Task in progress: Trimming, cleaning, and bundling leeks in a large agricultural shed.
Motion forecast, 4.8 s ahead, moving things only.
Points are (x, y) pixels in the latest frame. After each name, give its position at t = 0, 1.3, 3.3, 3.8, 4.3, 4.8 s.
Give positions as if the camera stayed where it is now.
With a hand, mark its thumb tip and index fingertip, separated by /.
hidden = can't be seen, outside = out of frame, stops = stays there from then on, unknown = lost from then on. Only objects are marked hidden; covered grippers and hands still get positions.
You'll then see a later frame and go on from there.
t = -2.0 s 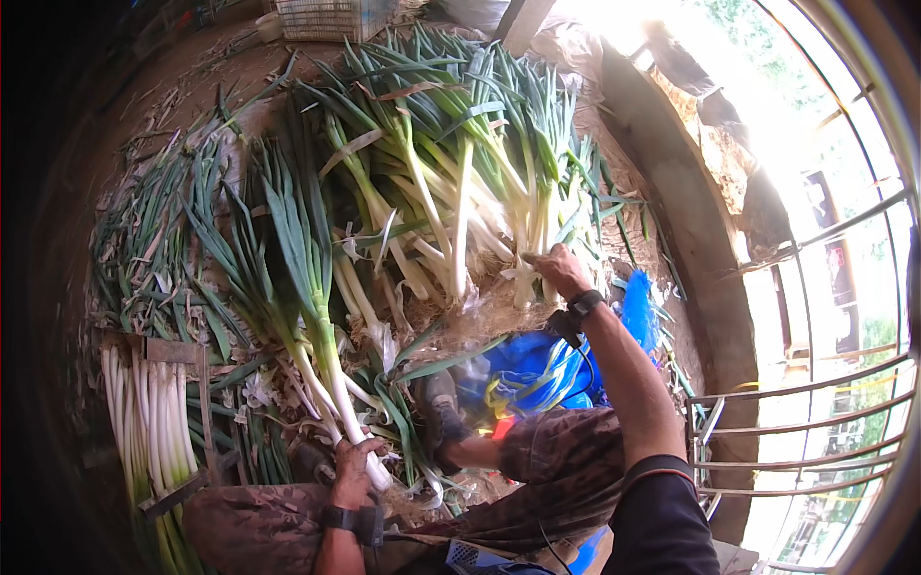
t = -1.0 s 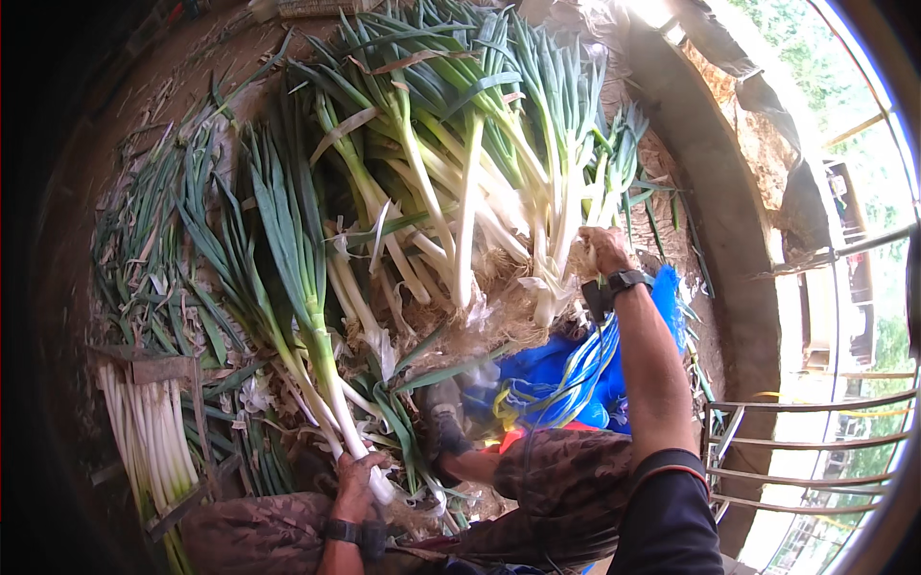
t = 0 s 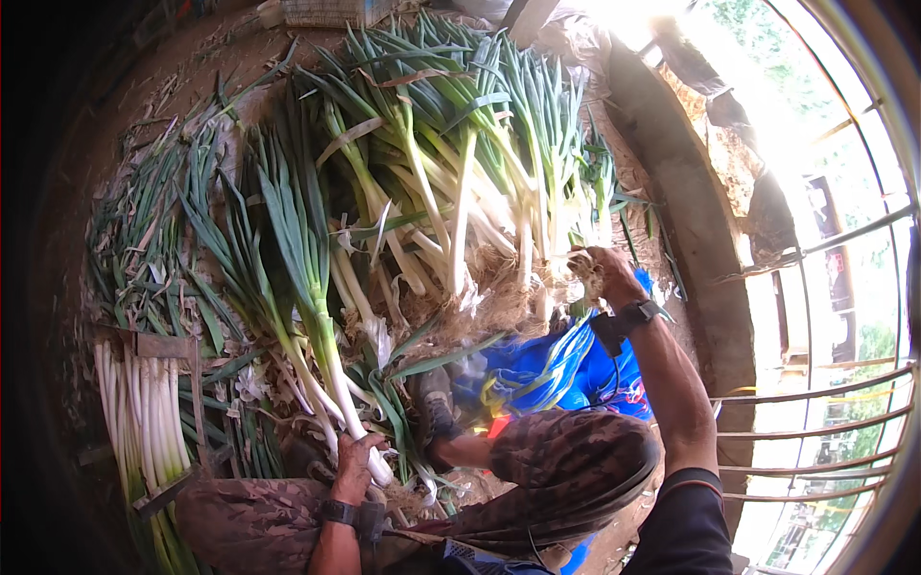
bunch of leeks: (318, 333) (332, 374) (293, 356) (284, 430) (279, 555) hidden
single leek with roots: (597, 208) (318, 381) hidden hidden hidden hidden
left hand: (381, 436)/(369, 425) (397, 434)/(399, 425) (356, 443)/(360, 439) (325, 489)/(335, 475) outside/(346, 574) outside
right hand: (579, 264)/(573, 257) (399, 469)/(400, 461) (474, 293)/(464, 282) (374, 465)/(345, 436) (307, 571)/outside unknown

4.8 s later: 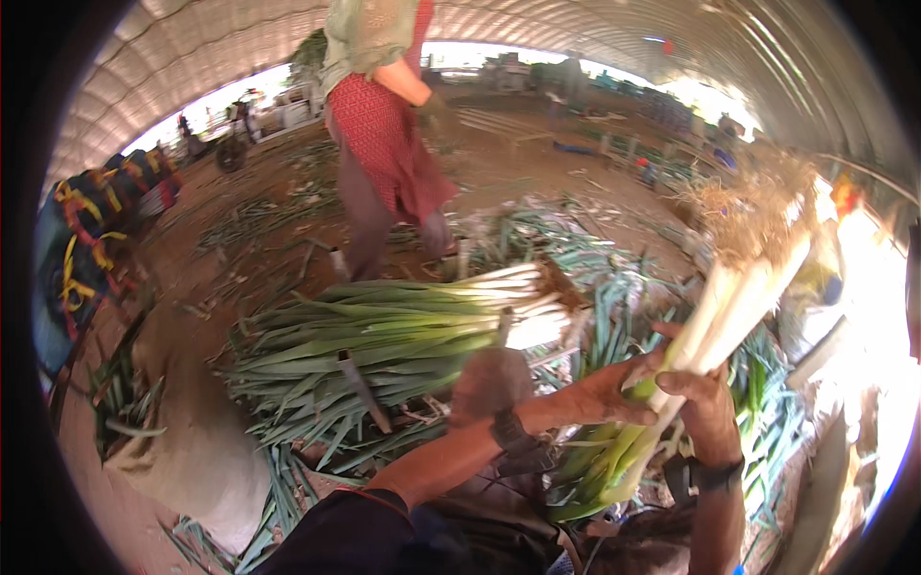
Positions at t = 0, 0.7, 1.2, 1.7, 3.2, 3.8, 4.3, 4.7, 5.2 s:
bunch of leeks: (676, 374) (643, 380) (640, 390) (654, 415) (778, 361) (739, 343) (544, 161) (340, 249) (444, 300)
left hand: (646, 401)/(655, 365) (643, 404)/(645, 398) (636, 409)/(637, 401) (631, 445)/(646, 428) (496, 452)/(494, 456) (744, 366)/(725, 297) (532, 136)/(546, 101) (318, 246)/(338, 225) (441, 305)/(452, 289)
right hand: (663, 383)/(655, 326) (663, 345)/(675, 304) (663, 350)/(670, 331) (670, 367)/(657, 341) (855, 276)/(846, 254) (801, 304)/(806, 262) (718, 204)/(700, 174) (601, 349)/(601, 345) (540, 347)/(544, 335)

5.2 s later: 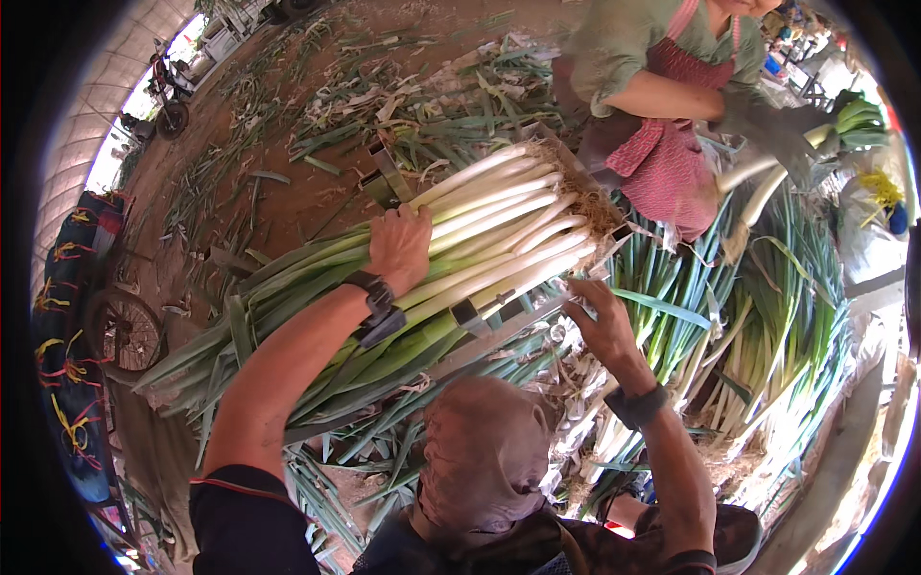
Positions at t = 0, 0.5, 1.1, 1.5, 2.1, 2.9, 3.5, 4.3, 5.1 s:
pair of leeks: (655, 331) (655, 331) (662, 383) (668, 380) (724, 414) (667, 514) (706, 569) outside (169, 384)
left hand: (407, 248)/(420, 215) (414, 307)/(416, 245) (402, 268)/(413, 224) (477, 375)/(489, 330) (599, 488)/(606, 458) (668, 502)/(692, 488) (724, 574)/(761, 509) outside/(773, 549) (168, 356)/(175, 314)
right hand: (568, 305)/(574, 280) (486, 249)/(494, 209) (623, 440)/(626, 438) (600, 440)/(613, 445) (677, 456)/(665, 440) outside/(661, 533) unknown

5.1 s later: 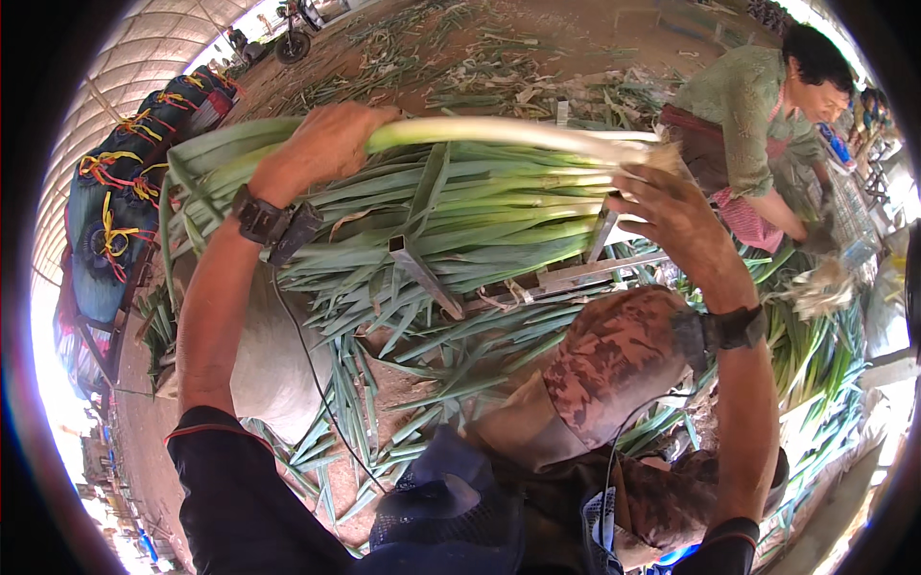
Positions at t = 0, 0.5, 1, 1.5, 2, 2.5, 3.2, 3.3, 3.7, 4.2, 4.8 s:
pair of leeks: (381, 138) (389, 154) (476, 184) (572, 208) (566, 202) (570, 213) (571, 234) hidden hidden hidden hidden
leek with bent leaf: hidden hidden hidden hidden hidden hidden hidden hidden (630, 349) (670, 319) (692, 318)
left hand: (362, 139)/(397, 109) (357, 170)/(384, 142) (446, 202)/(467, 180) (542, 227)/(550, 212) (528, 220)/(549, 198) (543, 238)/(560, 214) (544, 242)/(568, 211) (533, 226)/(556, 196) (664, 323)/(673, 305) (666, 360)/(664, 344) (688, 357)/(672, 359)
right hand: (659, 189)/(638, 169) (486, 274)/(486, 254) (566, 285)/(548, 258) (654, 239)/(657, 225) (632, 227)/(628, 182) (643, 221)/(638, 216) (655, 360)/(660, 348) (679, 388)/(682, 384) (647, 388)/(655, 379) (653, 386)/(650, 386) (676, 381)/(669, 372)

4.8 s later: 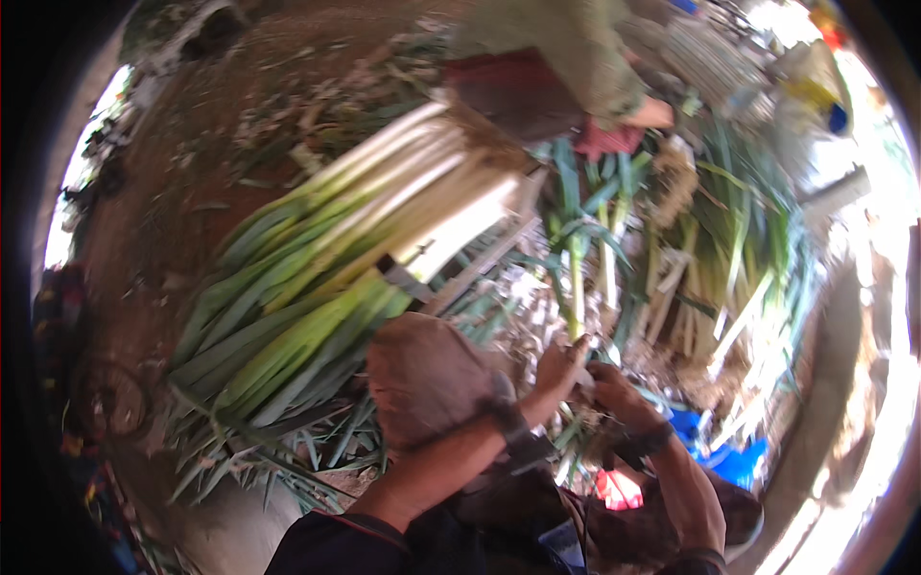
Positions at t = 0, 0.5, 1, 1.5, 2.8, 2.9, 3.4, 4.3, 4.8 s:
leek with bent leaf: (577, 280) (554, 301) (579, 334) (586, 316) hidden hidden hidden hidden hidden
bunch of leeks: hidden hidden hidden (676, 261) (591, 344) (575, 344) (633, 349) (602, 349) (601, 353)
left hand: (588, 342)/(573, 345) (569, 338)/(567, 340) (571, 425)/(563, 420) (587, 425)/(590, 403) (588, 422)/(577, 430) (569, 421)/(564, 427) (613, 434)/(615, 422) (598, 393)/(596, 388) (574, 444)/(568, 444)
right hand: (584, 382)/(575, 367) (544, 544)/(544, 537) (657, 330)/(665, 338) (661, 289)/(665, 294) (533, 455)/(539, 431) (532, 460)/(530, 441) (689, 330)/(727, 322) (566, 435)/(577, 425) (750, 360)/(765, 341)

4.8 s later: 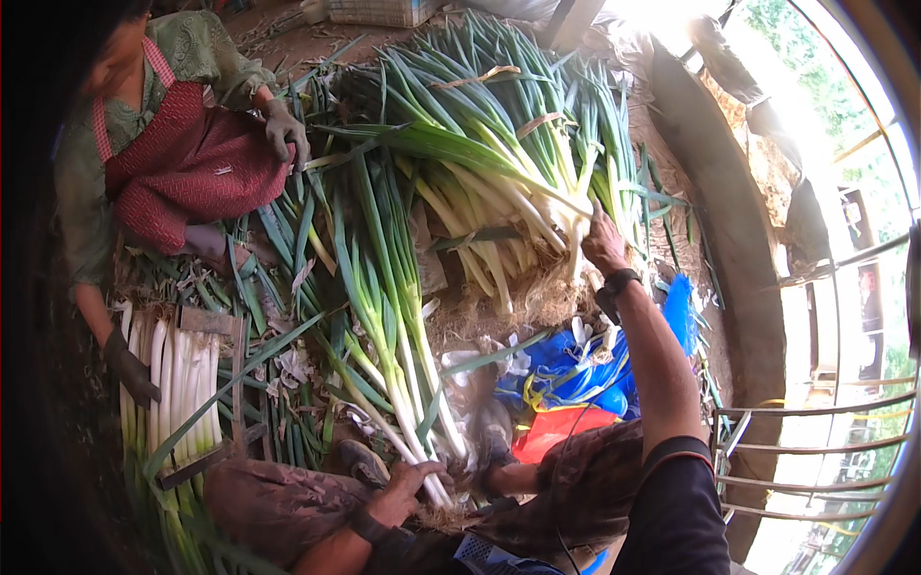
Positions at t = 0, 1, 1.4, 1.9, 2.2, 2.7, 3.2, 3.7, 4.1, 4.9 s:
bunch of leeks: (391, 371) (401, 365) (399, 362) (385, 365) (393, 364) (370, 369) (374, 369) (371, 366) (373, 351) (340, 439)
long single leek: hidden (495, 191) (491, 185) (398, 272) (398, 272) hidden hidden hidden hidden hidden
leeks with loose skins: hidden hidden hidden (468, 176) (490, 164) (413, 225) (428, 217) (421, 216) (403, 197) (369, 259)
left hand: (432, 470)/(432, 470) (450, 449)/(449, 440) (452, 454)/(451, 447) (436, 457)/(438, 453) (436, 459)/(438, 456) (416, 455)/(422, 454) (408, 446)/(416, 449) (415, 452)/(419, 453) (417, 434)/(425, 432) (383, 459)/(393, 442)
right hand: (573, 238)/(578, 205) (500, 301)/(501, 286) (539, 252)/(548, 244) (465, 301)/(477, 283) (493, 246)/(519, 225) (474, 323)/(450, 313) (537, 262)/(538, 249) (426, 302)/(433, 303) (449, 256)/(441, 255) (434, 562)/(434, 547)

